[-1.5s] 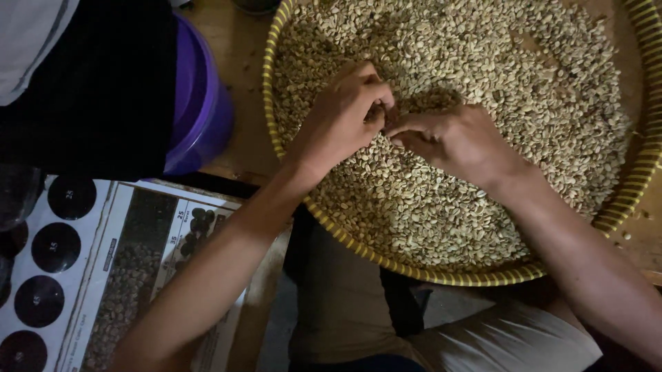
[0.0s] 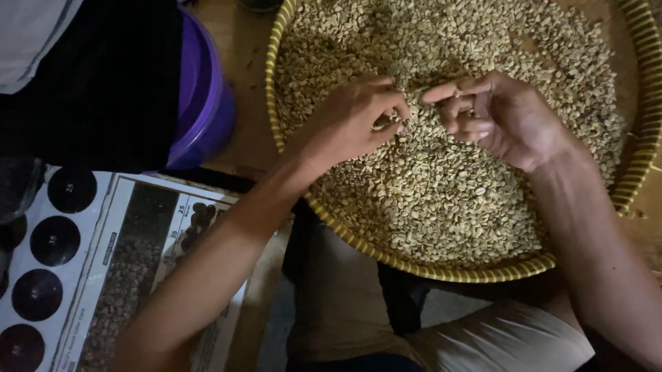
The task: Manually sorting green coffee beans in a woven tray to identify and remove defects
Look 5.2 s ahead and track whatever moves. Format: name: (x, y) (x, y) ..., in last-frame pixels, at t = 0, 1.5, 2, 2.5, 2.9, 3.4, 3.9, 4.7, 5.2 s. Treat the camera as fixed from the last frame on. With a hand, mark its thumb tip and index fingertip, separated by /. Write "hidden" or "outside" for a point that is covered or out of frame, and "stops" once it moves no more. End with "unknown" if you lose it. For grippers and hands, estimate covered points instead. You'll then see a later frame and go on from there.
small handful of picked coffee beans: (468, 114) hidden (458, 92) (519, 94) (494, 103) (466, 114) (465, 112) (470, 105) hidden
left hand: (400, 127)/(400, 117) (392, 128)/(389, 120) (391, 104)/(384, 97) (379, 97)/(388, 102) (399, 124)/(394, 126) (397, 121)/(395, 126) (398, 122)/(399, 122) (400, 142)/(400, 116) (384, 98)/(385, 100)
right hand: (466, 91)/(434, 102) (440, 112)/(423, 101) (432, 102)/(436, 91) (471, 103)/(473, 95) (421, 126)/(414, 122) (437, 119)/(429, 111) (436, 121)/(430, 113) (448, 104)/(439, 95) (516, 116)/(524, 144)

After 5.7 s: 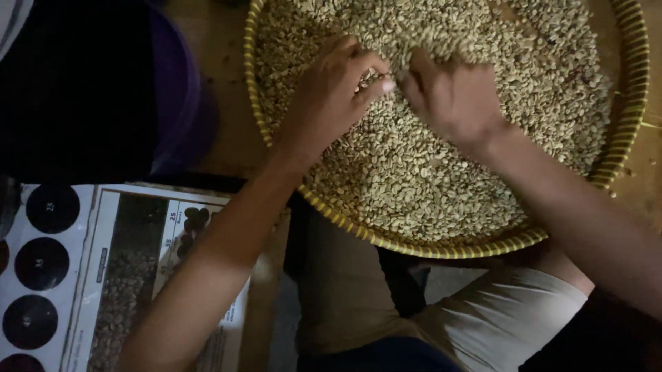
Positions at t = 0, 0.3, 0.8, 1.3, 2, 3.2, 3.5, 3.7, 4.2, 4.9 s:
left hand: (390, 89)/(380, 73) (419, 221)/(443, 106) (446, 150)/(431, 126) (414, 142)/(405, 130) (413, 142)/(405, 129) (428, 130)/(425, 127) (437, 139)/(427, 132) (436, 136)/(431, 132) (440, 100)/(430, 93) (425, 160)/(428, 146)
right hand: (409, 68)/(415, 75) (455, 34)/(461, 58) (455, 106)/(449, 97) (445, 148)/(428, 134) (429, 155)/(416, 136) (495, 53)/(493, 85) (499, 45)/(505, 77) (494, 59)/(465, 73) (447, 97)/(444, 123) (471, 65)/(451, 89)

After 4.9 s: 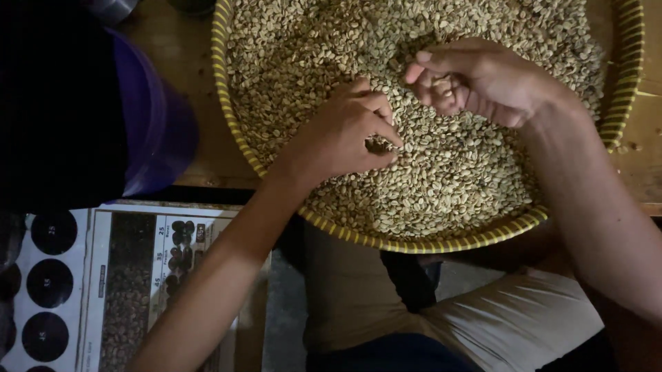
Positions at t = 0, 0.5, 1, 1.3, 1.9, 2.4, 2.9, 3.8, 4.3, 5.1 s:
small handful of picked coffee beans: (443, 87) (463, 65) hidden hidden hidden (451, 76) hidden hidden hidden hidden
left hand: (393, 157)/(396, 143) (411, 180)/(409, 128) (351, 79)/(355, 63) (389, 173)/(386, 100) (363, 78)/(357, 70) (385, 186)/(386, 110) (408, 164)/(390, 109) (422, 109)/(436, 90) (420, 116)/(438, 93) (424, 118)/(420, 125)
right hand: (425, 58)/(409, 84) (443, 34)/(439, 56) (414, 152)/(398, 137) (414, 63)/(419, 52) (399, 150)/(389, 122) (423, 96)/(418, 84) (421, 141)/(431, 136) (474, 106)/(473, 98) (470, 108)/(467, 103) (530, 59)/(526, 93)

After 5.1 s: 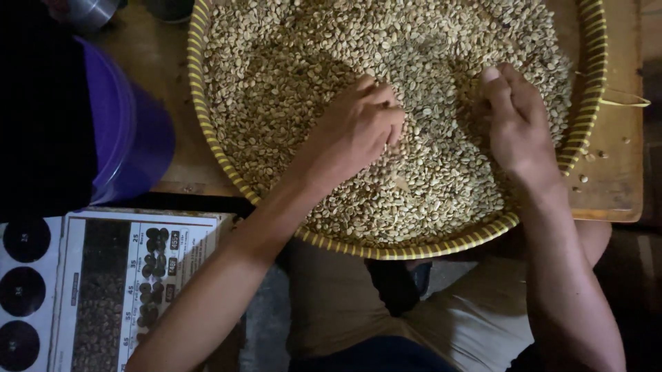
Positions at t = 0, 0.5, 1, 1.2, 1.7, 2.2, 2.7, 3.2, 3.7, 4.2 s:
small handful of picked coffee beans: hidden hidden hidden hidden (483, 104) (481, 104) (479, 105) (477, 105) (473, 117) (478, 116)
left hand: (394, 127)/(390, 134) (394, 130)/(397, 117) (366, 99)/(379, 89) (370, 101)/(379, 90) (374, 98)/(380, 90) (378, 106)/(385, 97) (379, 110)/(384, 99) (392, 123)/(390, 106) (391, 119)/(395, 103) (402, 168)/(407, 128)
right hand: (491, 72)/(488, 105) (462, 93)/(463, 116) (424, 119)/(407, 116) (439, 109)/(426, 95) (458, 101)/(453, 89) (502, 90)/(500, 74) (472, 93)/(481, 76) (447, 107)/(456, 90) (444, 119)/(443, 108) (445, 121)/(446, 108)

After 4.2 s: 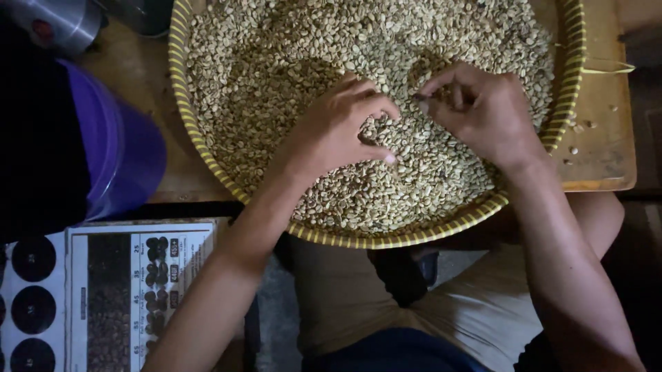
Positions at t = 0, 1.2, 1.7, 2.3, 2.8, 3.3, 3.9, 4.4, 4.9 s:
small handful of picked coffee beans: (457, 97) (450, 105) hidden hidden hidden hidden (476, 98) hidden hidden
left hand: (389, 156)/(389, 116) (383, 126)/(377, 123) (377, 124)/(380, 112) (377, 129)/(373, 120) (378, 141)/(375, 128) (387, 117)/(385, 107) (403, 160)/(406, 115) (354, 87)/(361, 72) (366, 87)/(355, 69)
right hand: (426, 105)/(426, 92) (422, 112)/(416, 105) (413, 132)/(404, 124) (409, 133)/(405, 123) (417, 123)/(413, 121) (433, 96)/(441, 123) (479, 59)/(475, 86) (478, 160)/(473, 164) (373, 83)/(382, 77)

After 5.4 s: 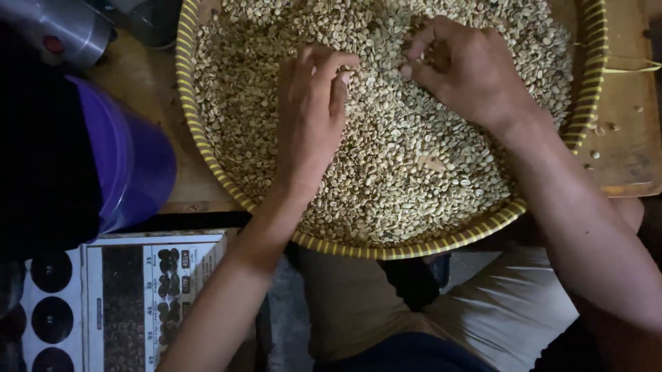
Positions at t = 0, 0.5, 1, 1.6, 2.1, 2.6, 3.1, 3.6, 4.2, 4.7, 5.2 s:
small handful of picked coffee beans: hidden (411, 92) (402, 105) (411, 103) (419, 101) (405, 100) hidden hidden hidden hidden hidden
left hand: (342, 79)/(350, 62) (354, 85)/(350, 65) (355, 115)/(357, 77) (368, 111)/(361, 79) (344, 95)/(352, 69) (371, 158)/(365, 86) (351, 85)/(348, 73) (347, 84)/(338, 76) (349, 88)/(340, 81) (350, 89)/(343, 83) (360, 95)/(348, 84)
right hand: (401, 75)/(410, 63) (385, 110)/(378, 103) (381, 122)/(369, 115) (368, 136)/(362, 129) (384, 124)/(376, 117) (389, 128)/(379, 113) (380, 136)/(366, 128) (362, 142)/(354, 136) (381, 107)/(378, 97) (370, 170)/(358, 159) (399, 102)/(398, 121)

